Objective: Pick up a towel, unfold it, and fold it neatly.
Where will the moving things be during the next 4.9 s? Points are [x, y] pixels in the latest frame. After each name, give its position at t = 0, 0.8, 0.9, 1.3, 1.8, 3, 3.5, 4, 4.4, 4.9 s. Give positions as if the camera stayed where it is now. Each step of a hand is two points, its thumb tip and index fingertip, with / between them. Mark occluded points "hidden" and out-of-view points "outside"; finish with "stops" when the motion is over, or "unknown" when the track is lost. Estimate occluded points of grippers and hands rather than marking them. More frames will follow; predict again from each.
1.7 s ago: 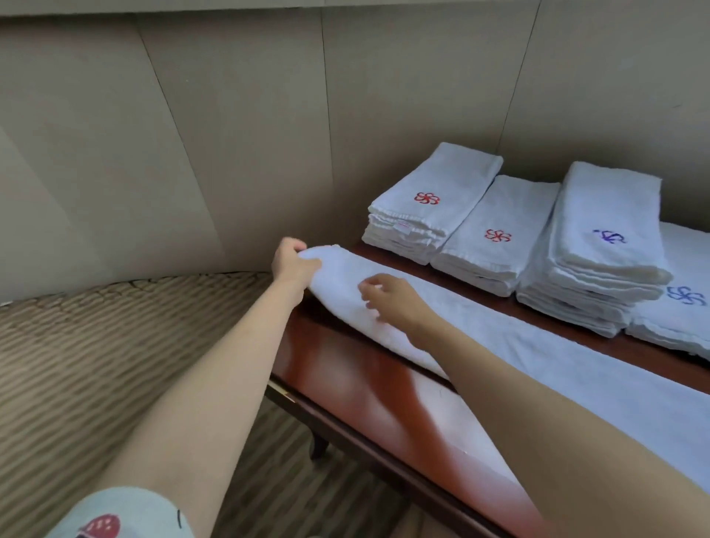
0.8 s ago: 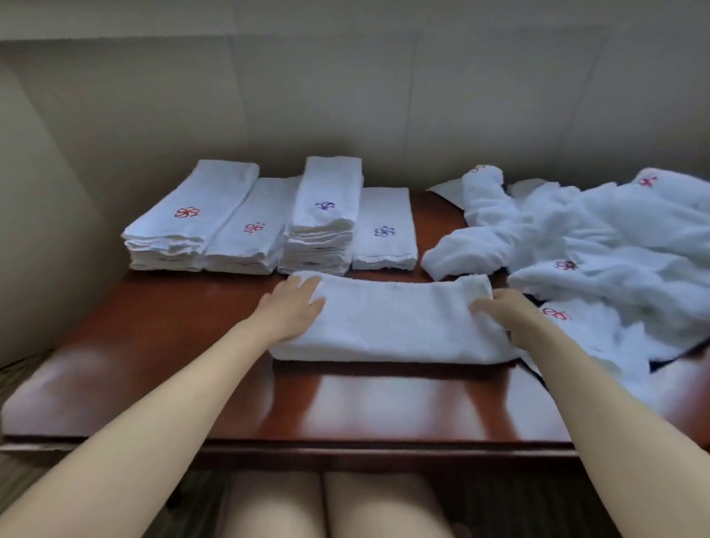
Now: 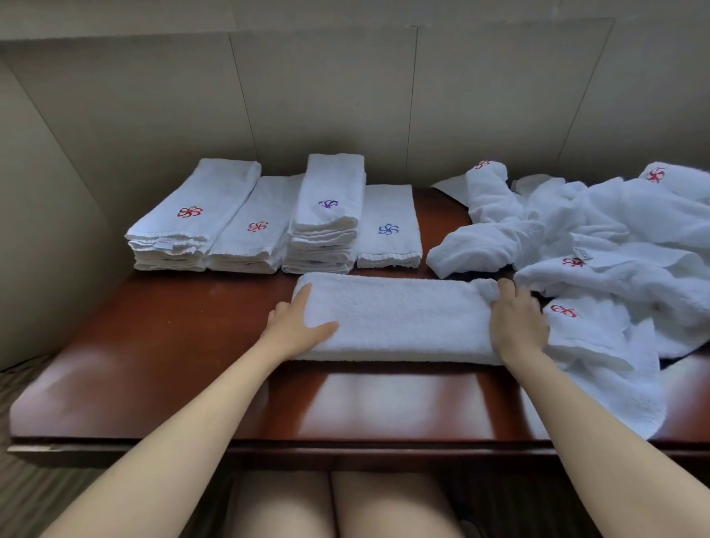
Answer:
white towel with red flower: [397, 319] [276, 196] [245, 179] [201, 189] [235, 156] [264, 200] stops
white towel with red flower and label: [605, 355] [605, 355] [605, 355] [605, 355] [605, 355] [605, 355] [605, 355] [587, 320] [511, 328] [567, 359]
left hand: [341, 321]/[309, 283] [236, 245]/[223, 203] [226, 292]/[233, 254] [174, 276]/[184, 263] [197, 188]/[207, 191] [289, 220]/[296, 211] [513, 277]/[513, 267] [545, 295]/[546, 293] [468, 302]/[472, 301] [527, 306]/[534, 280]
right hand: [508, 311]/[506, 295] [291, 122]/[287, 99] [257, 96]/[252, 75] [225, 99]/[223, 84] [259, 90]/[258, 83] [335, 196]/[325, 196] [606, 293]/[615, 269] [606, 299]/[583, 270] [535, 301]/[524, 282] [645, 288]/[640, 259]

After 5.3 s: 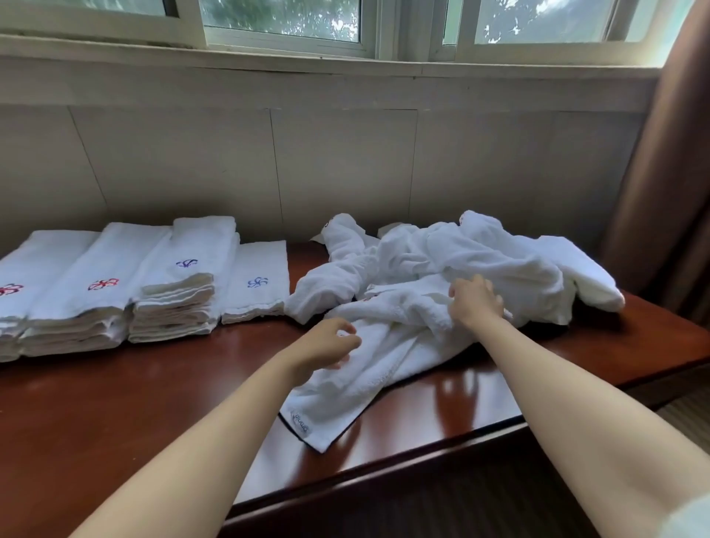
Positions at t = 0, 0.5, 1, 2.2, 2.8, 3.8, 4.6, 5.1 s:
white towel with red flower: [427, 302] [427, 302] [427, 302] [361, 317] [235, 334] [184, 414] [136, 425] [140, 427]
left hand: [358, 339]/[359, 333] [379, 321]/[379, 329] [378, 317]/[381, 332] [326, 322]/[317, 307] [165, 339]/[154, 341] [147, 432]/[147, 409] outside outside/[65, 392]
right hand: [463, 297]/[459, 293] [459, 302]/[458, 291] [440, 298]/[450, 291] [399, 301]/[393, 291] [281, 341]/[294, 336] [291, 357]/[295, 338] [93, 416]/[78, 408] [122, 453]/[93, 441]

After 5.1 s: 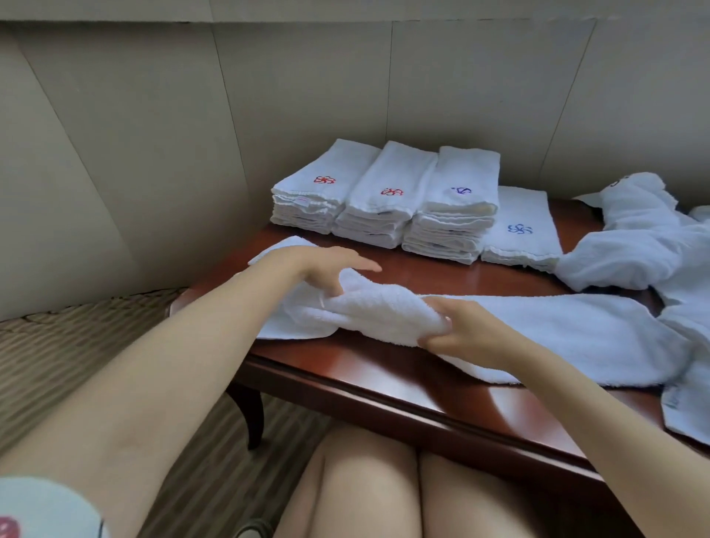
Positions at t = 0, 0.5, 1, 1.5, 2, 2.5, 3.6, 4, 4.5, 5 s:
white towel with red flower: [444, 325] [420, 363] [409, 343] [390, 347] [398, 351] [411, 355] [392, 335] [381, 327] [383, 338] [396, 340]
left hand: [333, 296]/[375, 271] [301, 329]/[301, 329] [277, 243]/[273, 240] [443, 302]/[442, 304] [466, 318]/[473, 305] [447, 270]/[445, 266] [152, 265]/[153, 266] [228, 249]/[235, 237] [364, 270]/[365, 251] [446, 311]/[439, 282]
right hand: [425, 339]/[406, 318] [415, 369]/[437, 368] [419, 259]/[420, 256] [555, 315]/[558, 317] [595, 375]/[585, 366] [518, 278]/[510, 265] [266, 294]/[274, 297] [271, 264]/[276, 263] [493, 283]/[494, 272] [627, 322]/[621, 325]

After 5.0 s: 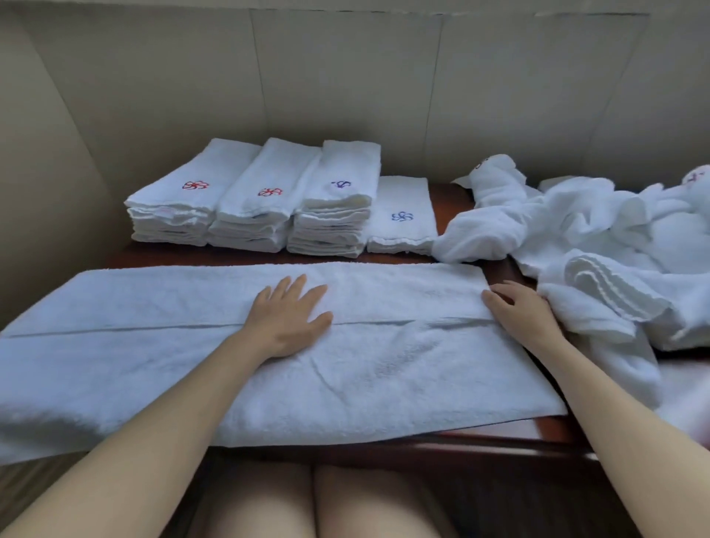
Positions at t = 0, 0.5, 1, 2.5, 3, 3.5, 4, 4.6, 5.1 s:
white towel with red flower: [283, 349] [307, 348] [309, 349] [318, 355] [338, 359] [322, 360] [323, 352] [279, 348] [279, 329]
left hand: [328, 310]/[322, 281] [388, 328]/[379, 290] [386, 325]/[379, 289] [353, 285]/[339, 259] [388, 289]/[372, 262] [352, 290]/[342, 264] [160, 302]/[148, 281] outside outside
right hand: [486, 292]/[485, 295] [466, 305]/[484, 269] [485, 326]/[515, 290] [451, 276]/[454, 268] [508, 275]/[517, 277] [453, 292]/[450, 277] [211, 311]/[205, 291] [153, 342]/[157, 307] [169, 288]/[157, 287]

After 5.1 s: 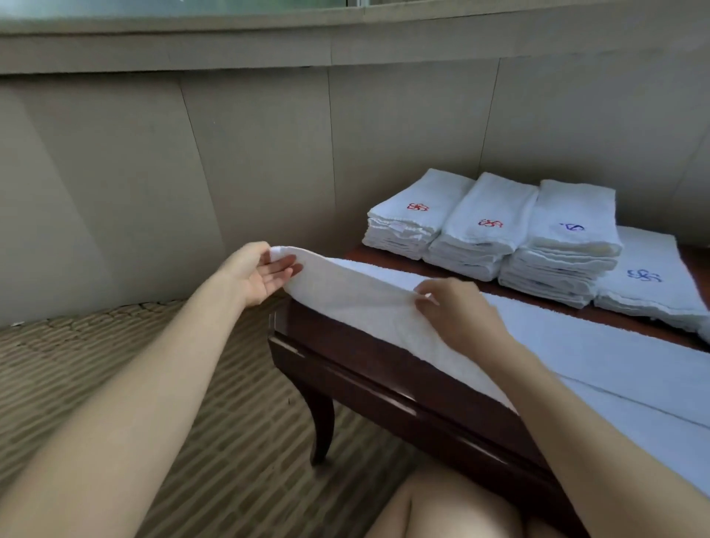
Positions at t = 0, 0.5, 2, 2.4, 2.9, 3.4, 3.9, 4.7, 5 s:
white towel with red flower: [521, 361] [487, 318] [526, 336] [529, 334] [534, 338] [488, 328] [479, 324] [626, 336] [681, 374]
left hand: [274, 256]/[282, 254] [316, 251]/[323, 251] [589, 309]/[584, 317] [579, 299]/[581, 284] [475, 313]/[466, 295] [369, 266]/[360, 257] [312, 277]/[297, 277] [558, 237]/[566, 240] [572, 329]/[558, 299]
right hand: [430, 294]/[415, 289] [433, 265]/[437, 275] outside outside [528, 308]/[507, 299] [407, 294]/[407, 278] [406, 275]/[406, 260] outside outside

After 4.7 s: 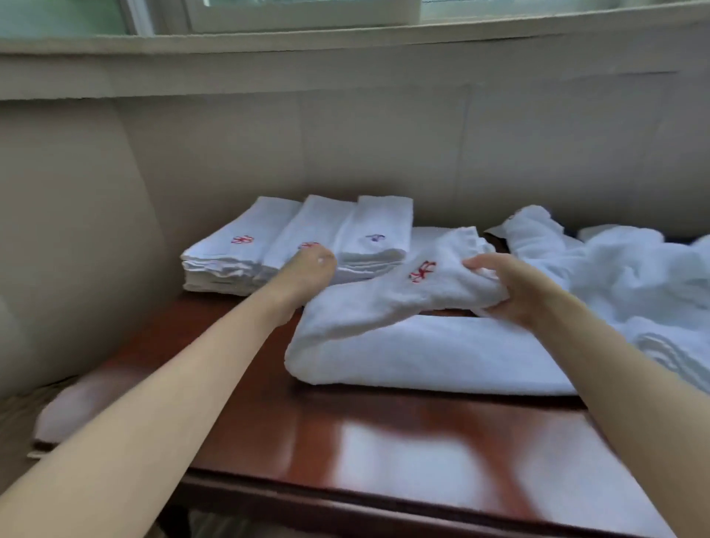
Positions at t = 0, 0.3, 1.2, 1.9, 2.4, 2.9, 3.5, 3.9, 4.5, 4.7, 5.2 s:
white towel with red flower: [399, 333] [451, 349] [464, 352] [448, 352] [423, 304] [269, 195] [205, 147] [239, 231] [255, 227] [250, 222] [250, 222]
left hand: [331, 257]/[339, 258] [371, 334]/[362, 307] [393, 332]/[382, 304] [363, 327]/[336, 341] [372, 234]/[365, 223] [253, 115]/[208, 47] [191, 216]/[201, 217] [207, 236]/[211, 250] [224, 238]/[211, 249] [218, 234]/[198, 219] [327, 235]/[327, 231]
right hand: [459, 264]/[451, 262] [533, 337]/[529, 333] [567, 329]/[561, 306] [519, 342]/[522, 342] [425, 265]/[458, 209] [280, 96]/[280, 93] [221, 63]/[225, 64] [265, 170]/[289, 167] [285, 213]/[302, 197] [270, 217]/[267, 204] [434, 244]/[433, 250]

